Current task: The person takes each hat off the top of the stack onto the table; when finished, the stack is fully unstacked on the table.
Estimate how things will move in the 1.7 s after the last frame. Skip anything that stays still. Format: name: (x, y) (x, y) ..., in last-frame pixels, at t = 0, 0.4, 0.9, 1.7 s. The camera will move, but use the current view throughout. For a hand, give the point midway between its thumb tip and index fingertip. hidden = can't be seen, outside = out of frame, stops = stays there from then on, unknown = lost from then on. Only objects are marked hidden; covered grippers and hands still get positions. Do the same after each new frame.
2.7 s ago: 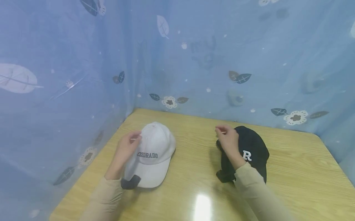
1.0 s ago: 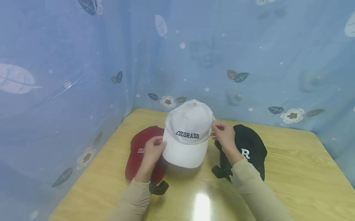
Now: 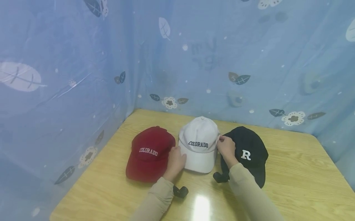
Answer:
left hand: (183, 152) (160, 144) (129, 163) (131, 161)
right hand: (222, 138) (207, 125) (174, 145) (176, 141)

